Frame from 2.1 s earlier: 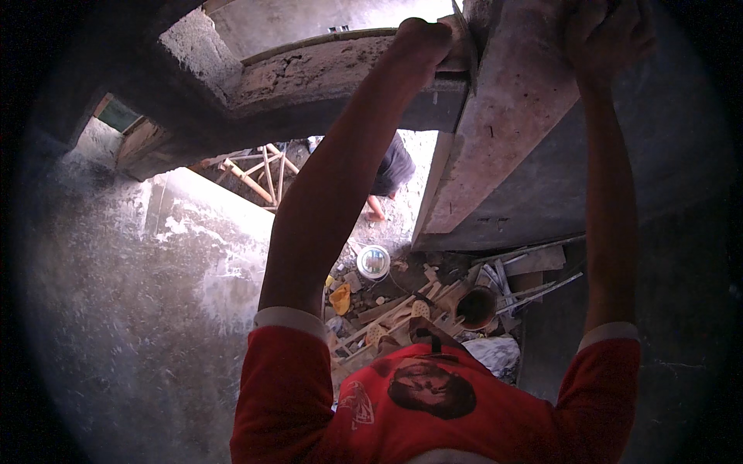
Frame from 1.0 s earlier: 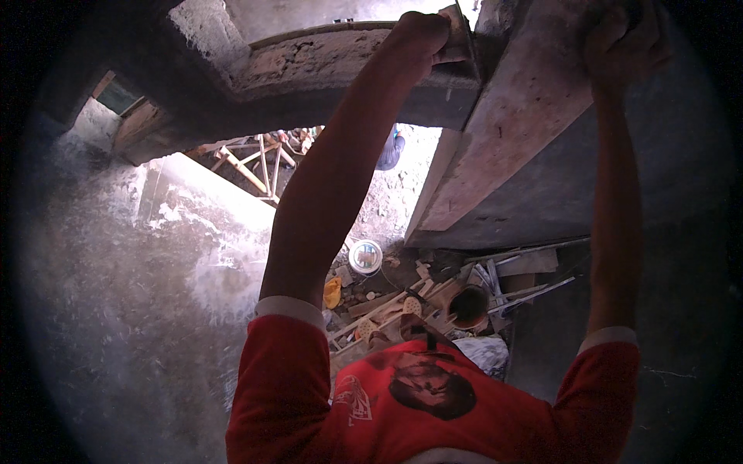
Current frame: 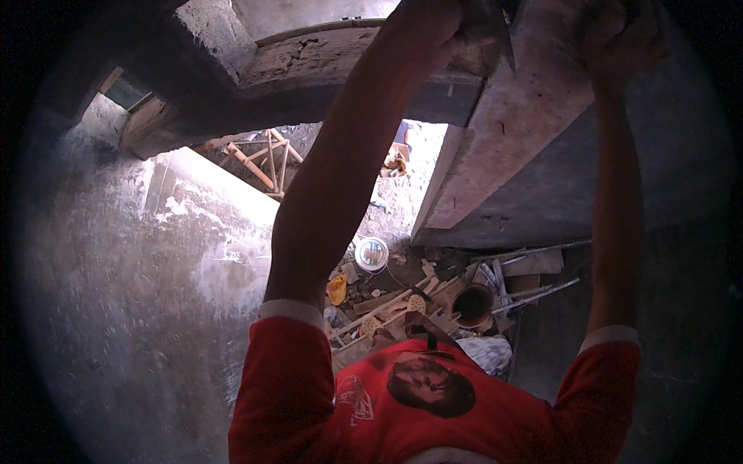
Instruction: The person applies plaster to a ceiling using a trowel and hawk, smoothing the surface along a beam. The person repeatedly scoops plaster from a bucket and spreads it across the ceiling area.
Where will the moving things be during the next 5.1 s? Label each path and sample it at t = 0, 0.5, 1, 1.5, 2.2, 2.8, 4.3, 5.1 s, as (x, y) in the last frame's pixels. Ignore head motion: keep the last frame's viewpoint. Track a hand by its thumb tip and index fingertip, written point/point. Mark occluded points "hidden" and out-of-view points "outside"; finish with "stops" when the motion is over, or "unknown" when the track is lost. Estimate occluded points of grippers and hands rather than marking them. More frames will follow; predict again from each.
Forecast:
flat plastering trowel: (492, 26) (467, 32) (472, 32) (448, 22) (470, 34) (470, 69) (457, 3) (475, 20)
left hand: (483, 10)/(477, 12) (456, 23)/(462, 28) (471, 20)/(477, 30) (447, 10)/(457, 18) (469, 19)/(473, 24) (454, 59)/(453, 59) (456, 12)/(461, 13) (462, 33)/(454, 19)

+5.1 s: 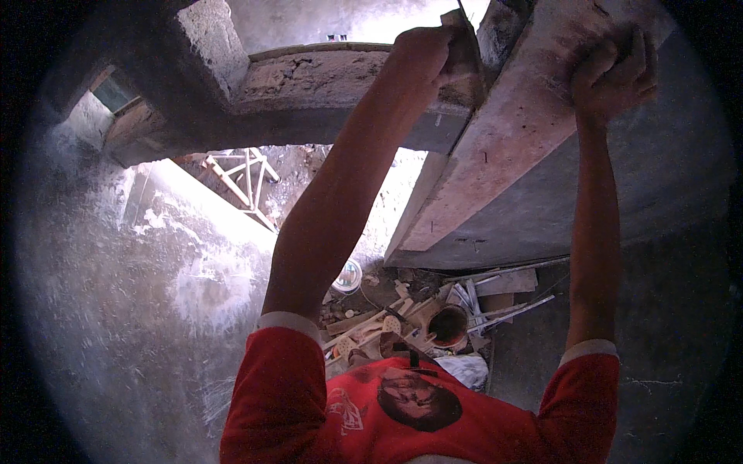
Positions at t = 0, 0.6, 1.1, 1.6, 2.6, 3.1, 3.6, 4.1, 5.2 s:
flat plastering trowel: (467, 50) (475, 56) (495, 66) (472, 60) (463, 75) (484, 47) (498, 99) (463, 48) (449, 52)
left hand: (453, 62)/(446, 48) (471, 43)/(467, 36) (485, 54)/(481, 41) (460, 47)/(460, 51) (427, 88)/(454, 57) (485, 51)/(476, 34) (482, 104)/(482, 71) (455, 52)/(457, 49) (452, 62)/(451, 58)

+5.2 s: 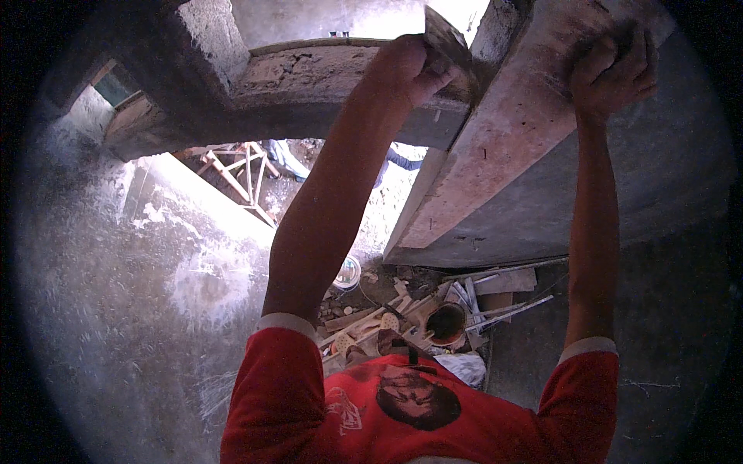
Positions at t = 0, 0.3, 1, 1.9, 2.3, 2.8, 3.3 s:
flat plastering trowel: (448, 49) (465, 63) (479, 21) (462, 68) (473, 31) (476, 8) outside
left hand: (452, 58)/(451, 55) (455, 57)/(465, 57) (471, 40)/(463, 33) (454, 62)/(457, 62) (471, 29)/(474, 25) (479, 15)/(483, 23) (474, 8)/(462, 11)

